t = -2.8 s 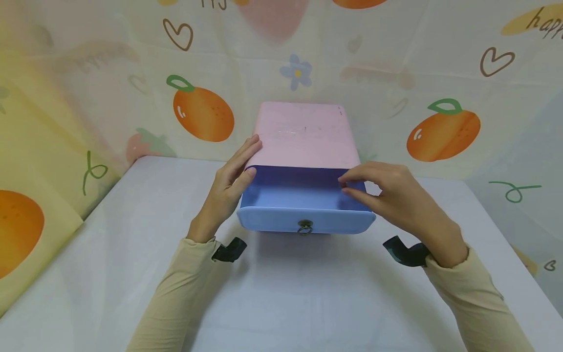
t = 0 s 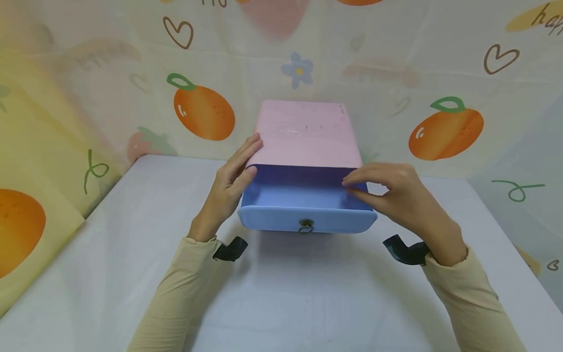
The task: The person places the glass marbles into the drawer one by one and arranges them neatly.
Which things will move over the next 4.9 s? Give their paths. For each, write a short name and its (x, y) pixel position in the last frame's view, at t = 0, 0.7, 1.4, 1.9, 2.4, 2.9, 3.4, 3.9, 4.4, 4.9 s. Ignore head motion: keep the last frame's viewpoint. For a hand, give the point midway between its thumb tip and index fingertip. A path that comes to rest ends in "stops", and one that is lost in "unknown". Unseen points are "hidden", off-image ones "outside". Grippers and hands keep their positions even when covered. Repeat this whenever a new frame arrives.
right hand: (345, 192) (357, 190) (372, 193) (380, 196) (384, 194) (386, 195) (387, 197) (391, 199) (394, 202) (397, 206)

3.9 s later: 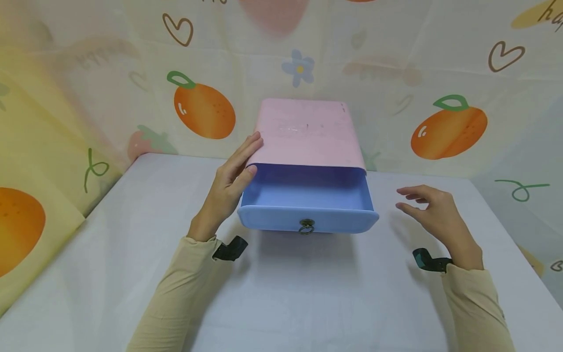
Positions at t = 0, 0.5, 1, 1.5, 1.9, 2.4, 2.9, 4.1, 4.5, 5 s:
blue glass marble: hidden hidden (416, 209) (416, 209) (416, 209) (416, 209) (413, 213) (407, 218) stops
right hand: (392, 199) (396, 202) (399, 205) (403, 210) (406, 212) (405, 214) (402, 217) (397, 221) (396, 219) (395, 216)

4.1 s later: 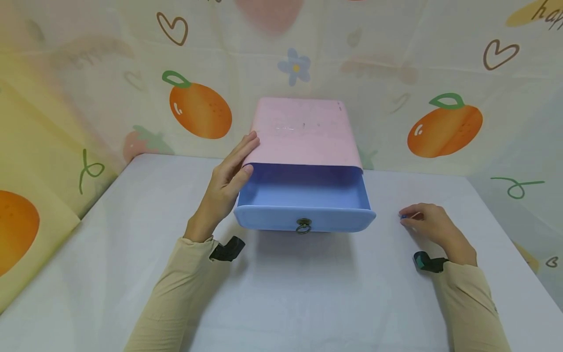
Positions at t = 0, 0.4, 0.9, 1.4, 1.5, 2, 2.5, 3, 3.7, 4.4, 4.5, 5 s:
blue glass marble: (404, 216) (402, 215) (402, 213) (402, 210) (402, 209) (401, 205) (399, 199) (397, 191) (397, 186) (394, 186) (394, 187) (386, 190)
right hand: (394, 219) (393, 217) (392, 214) (391, 212) (392, 211) (391, 207) (391, 201) (390, 194) (391, 189) (388, 190) (388, 191) (379, 193)

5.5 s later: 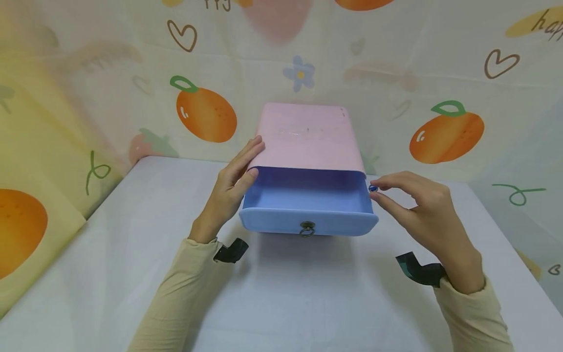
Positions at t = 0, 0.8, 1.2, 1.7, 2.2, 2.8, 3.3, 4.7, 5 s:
blue glass marble: (373, 189) (349, 188) (345, 185) (334, 190) (330, 195) (325, 208) hidden hidden hidden
right hand: (366, 193) (344, 193) (341, 190) (331, 195) (326, 198) (328, 197) (343, 197) (386, 206) (387, 207)

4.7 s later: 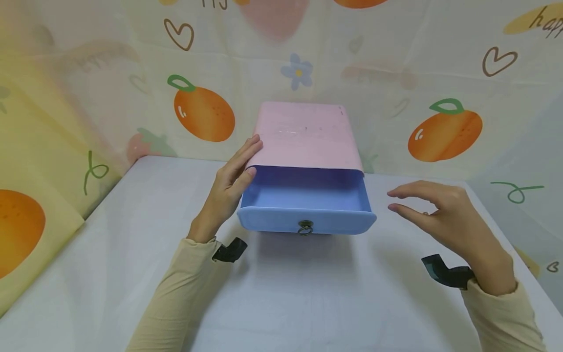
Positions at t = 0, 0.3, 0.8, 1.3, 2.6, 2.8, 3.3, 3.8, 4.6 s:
right hand: (383, 204) (385, 206) (398, 205) (399, 203) (411, 211) (412, 213) (412, 214) (413, 217) (412, 221)

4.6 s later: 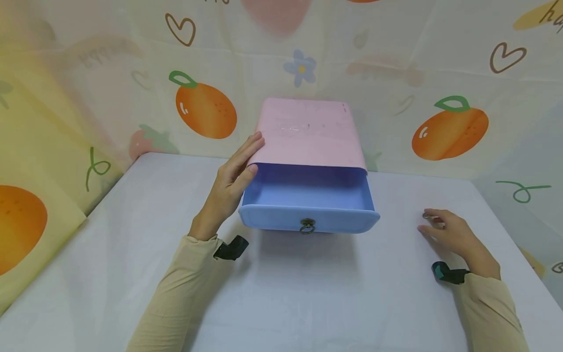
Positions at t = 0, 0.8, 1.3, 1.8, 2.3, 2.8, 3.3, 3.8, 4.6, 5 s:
pale amber glass marble: (426, 215) (424, 222) (423, 223) (422, 221) (422, 217) (420, 214) (417, 208) (415, 203) (414, 197) (412, 196)
right hand: (415, 220) (416, 224) (415, 226) (413, 223) (412, 220) (409, 215) (407, 208) (406, 203) (404, 199) (403, 198)

